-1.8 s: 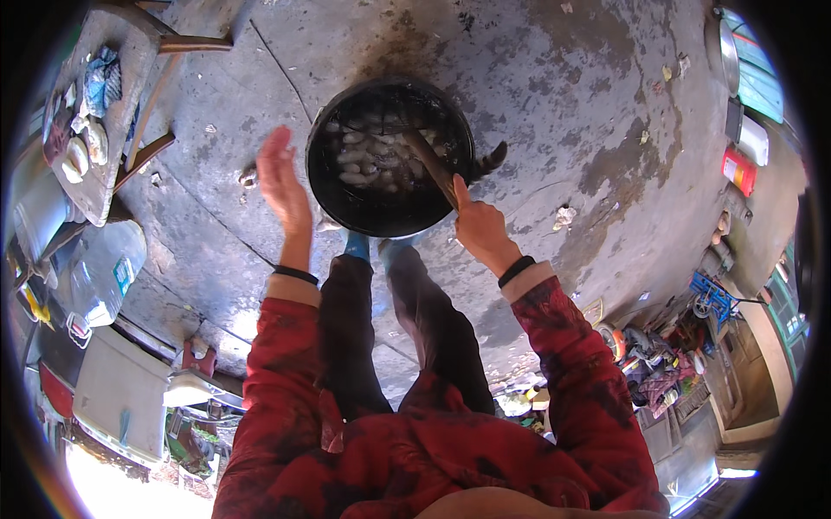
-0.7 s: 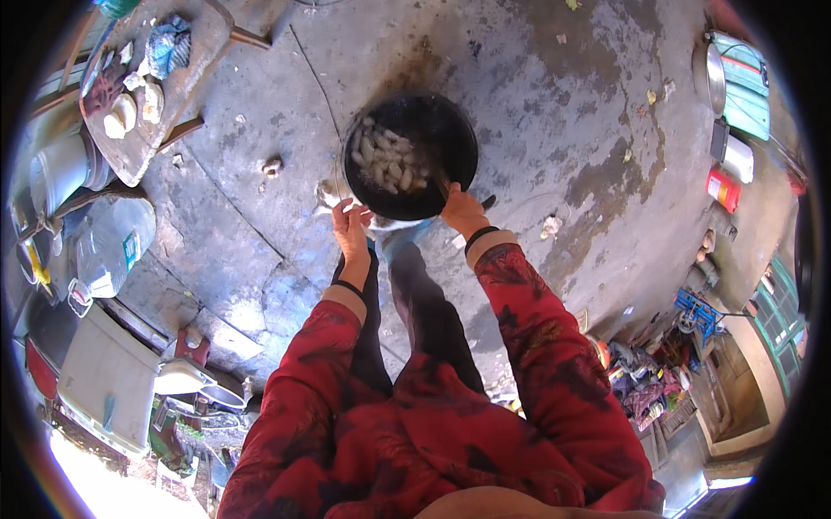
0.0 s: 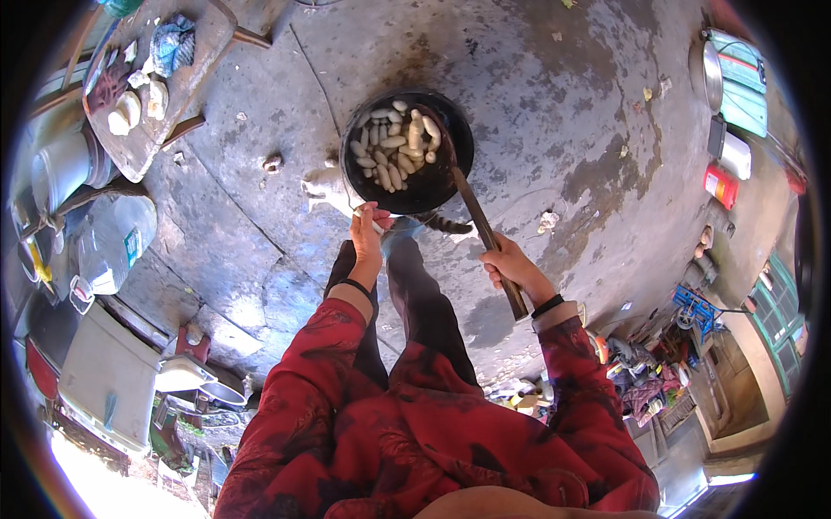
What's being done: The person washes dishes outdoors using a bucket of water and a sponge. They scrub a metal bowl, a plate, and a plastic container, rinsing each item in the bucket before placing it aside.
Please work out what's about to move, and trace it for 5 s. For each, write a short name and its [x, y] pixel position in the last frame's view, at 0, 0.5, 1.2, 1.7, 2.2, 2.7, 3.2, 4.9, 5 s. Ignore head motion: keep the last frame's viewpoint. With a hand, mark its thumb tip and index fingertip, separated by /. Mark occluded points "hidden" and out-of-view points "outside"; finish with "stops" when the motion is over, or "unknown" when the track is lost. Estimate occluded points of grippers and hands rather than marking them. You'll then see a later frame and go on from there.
black bucket with yellow label and wire handle: [406, 153] [407, 153] [407, 153] [407, 155] [409, 158] [402, 195] [393, 313] [386, 397] [382, 399]
wire skimmer with wooden handle: [465, 189] [438, 164] [460, 195] [497, 202] [516, 187] [585, 194] [544, 174] [223, 375] [223, 379]
left hand: [367, 205]/[374, 203] [362, 207]/[371, 205] [365, 204]/[374, 205] [393, 178]/[402, 182] [405, 167]/[411, 172] [403, 201]/[409, 214] [393, 303]/[398, 304] [408, 423]/[406, 426] [403, 424]/[401, 426]
right hand: [482, 258]/[480, 247] [448, 192]/[456, 182] [473, 249]/[469, 249] [506, 288]/[515, 277] [560, 266]/[560, 253] [604, 274]/[600, 266] [599, 182]/[598, 184] [234, 378]/[230, 376] [232, 382]/[229, 380]

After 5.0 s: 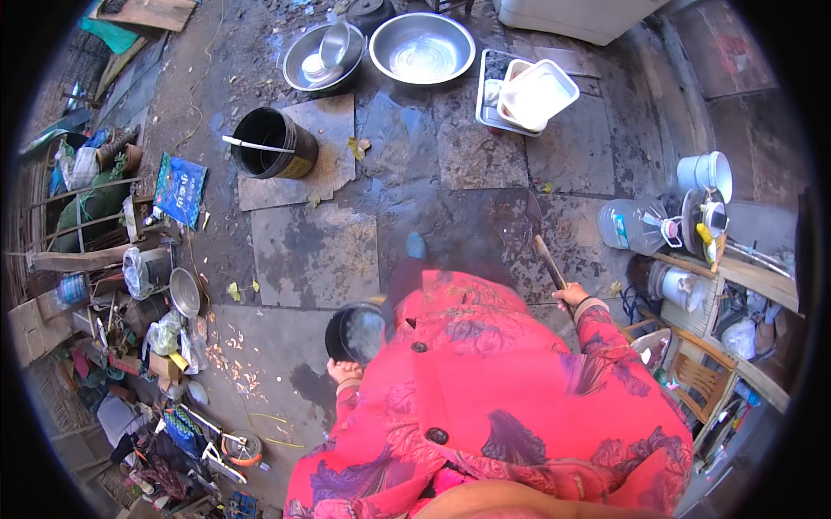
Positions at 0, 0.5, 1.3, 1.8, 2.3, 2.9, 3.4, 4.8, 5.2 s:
black bucket with yellow label and wire handle: [357, 335] [333, 210] [345, 74] [333, 74] [324, 82] [324, 88] stops
wire skimmer with wooden handle: [541, 247] [482, 123] [451, 82] [440, 115] [423, 109] [420, 113] stops
left hand: [327, 360]/[336, 367] [314, 228]/[317, 242] [311, 13]/[295, 21] [312, 33]/[309, 42] [309, 46]/[301, 53] [307, 56]/[300, 62] [307, 58]/[301, 63] [310, 64]/[305, 69] [309, 64]/[304, 69]
right hand: [553, 296]/[556, 297] [493, 168]/[496, 169] [432, 101]/[432, 107] [415, 124]/[420, 130] [401, 122]/[403, 128] [399, 127]/[401, 134] [399, 129]/[402, 137] stops

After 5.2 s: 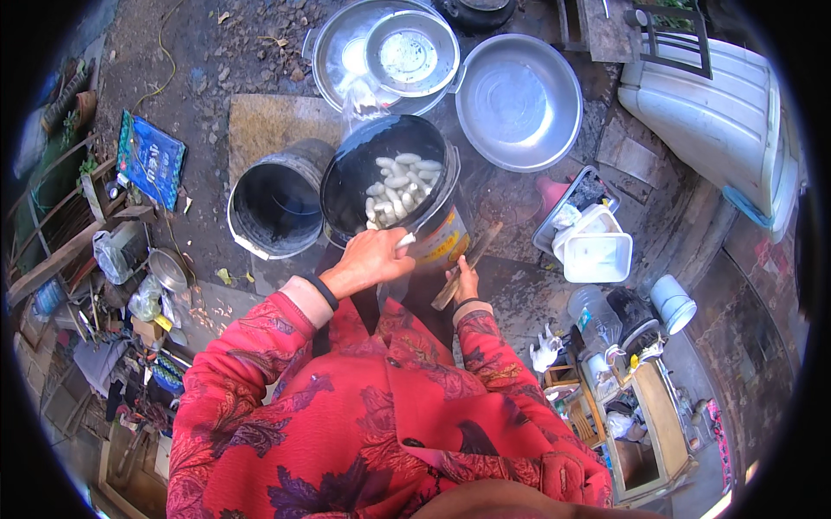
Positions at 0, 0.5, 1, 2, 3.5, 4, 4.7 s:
left hand: [407, 262]/[393, 254] [404, 259]/[395, 248] [401, 254]/[393, 246] [403, 246]/[393, 240] [404, 244]/[398, 236] [406, 244]/[397, 238] [421, 313]/[408, 303]

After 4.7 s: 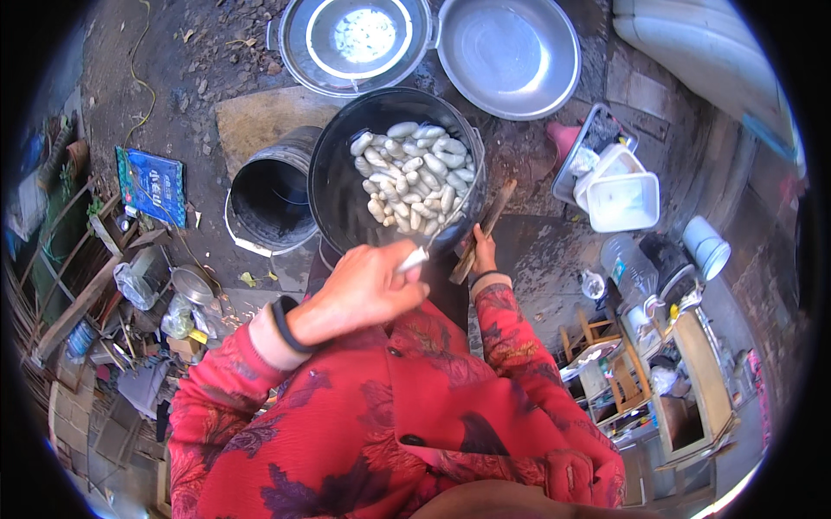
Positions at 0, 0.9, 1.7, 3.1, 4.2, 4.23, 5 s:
black bucket with yellow label and wire handle: [397, 176] [494, 199] [509, 199] stops
wire skimmer with wooden handle: hidden [486, 290] [513, 307] [471, 312] [463, 304] [463, 307] [453, 337]
ribbed black bucket with white handle: [273, 196] [273, 196] [273, 196] [340, 232] [455, 301] [457, 299] [461, 280]
left hand: [420, 290]/[403, 281] [504, 231]/[500, 231] [275, 263]/[278, 260] [314, 263]/[310, 266] [483, 419]/[485, 412] [485, 416]/[487, 409] [483, 364]/[486, 352]
right hand: [476, 225]/[473, 226] [467, 329]/[467, 330] [497, 334]/[495, 336] [453, 335]/[449, 336] [456, 311]/[450, 306] [456, 312]/[450, 309] [441, 342]/[436, 338]

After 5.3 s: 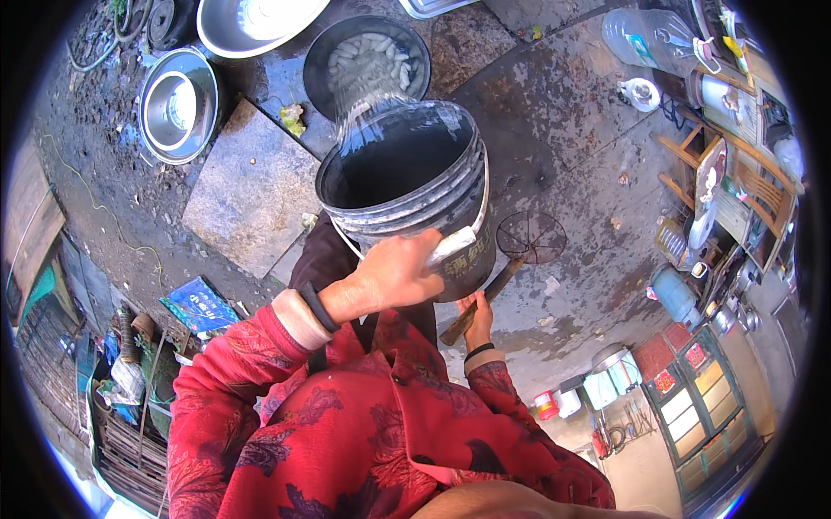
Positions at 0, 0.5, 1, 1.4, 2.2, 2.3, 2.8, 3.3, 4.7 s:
black bucket with yellow label and wire handle: [366, 65] [366, 65] [366, 65] [366, 65] [366, 65] [366, 65] [366, 65] [372, 82] [450, 82]
wire skimmer with wooden handle: [506, 272] [510, 281] [512, 283] [519, 276] [443, 132] [425, 132] [410, 83] [399, 84] [480, 129]
ribbed black bucket with white handle: [408, 197] [409, 200] [410, 202] [414, 201] [243, 274] [236, 263] [234, 245] stops
left hand: [432, 279]/[427, 253] [432, 280]/[429, 252] [434, 282]/[432, 255] [434, 292]/[430, 261] [212, 381]/[217, 373] [214, 337]/[217, 333] [224, 284]/[227, 283] [278, 322]/[277, 318] [296, 306]/[289, 298]
right hand: [482, 290]/[475, 290] [484, 300]/[476, 301] [485, 303]/[478, 305] [496, 298]/[488, 301] [434, 204]/[432, 202] [427, 193]/[427, 193] [422, 59]/[431, 51] [335, 28]/[353, 29] [475, 76]/[478, 99]

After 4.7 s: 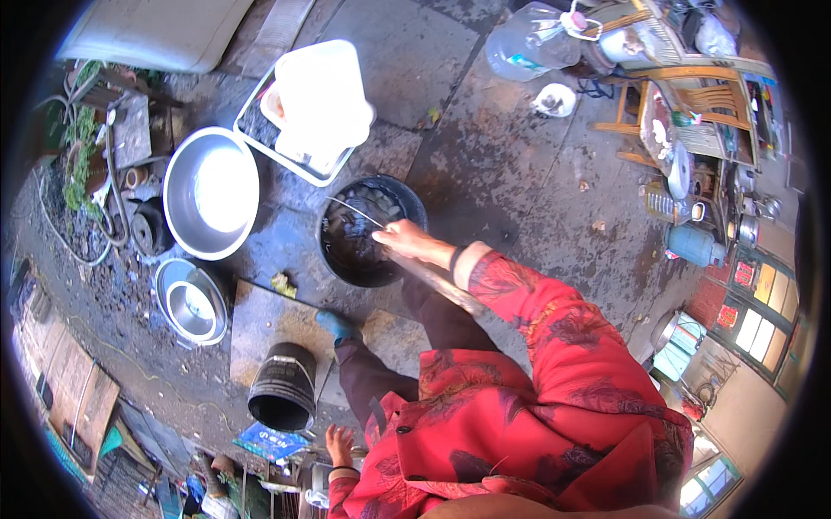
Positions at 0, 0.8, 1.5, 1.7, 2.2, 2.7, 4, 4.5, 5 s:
black bucket with yellow label and wire handle: [371, 230] [527, 189] [551, 167] [551, 167] [551, 167] [551, 167] hidden hidden hidden
wire skimmer with wooden handle: [405, 263] [552, 203] hidden hidden hidden hidden hidden hidden hidden
small steel bowl: [191, 309] [191, 309] [191, 309] [191, 309] [191, 309] [191, 309] [187, 313] [151, 333] [123, 344]
white dishcloth: [291, 145] [291, 145] [291, 145] [291, 145] [288, 144] [237, 186] [218, 312] [215, 308] [198, 299]
left hand: [338, 428]/[332, 423] [326, 375]/[325, 367] [502, 320]/[508, 313] [437, 339]/[431, 350] [324, 338]/[335, 336] [266, 284]/[265, 276] [223, 315]/[228, 309] [184, 335]/[188, 331] [134, 346]/[126, 361]
right hand: [376, 235]/[390, 245] [541, 216]/[540, 195] [360, 141]/[366, 151] [317, 165]/[321, 169] [305, 149]/[309, 145] [272, 174]/[274, 174] [231, 302]/[235, 300] [229, 299]/[233, 296] [209, 290]/[213, 287]

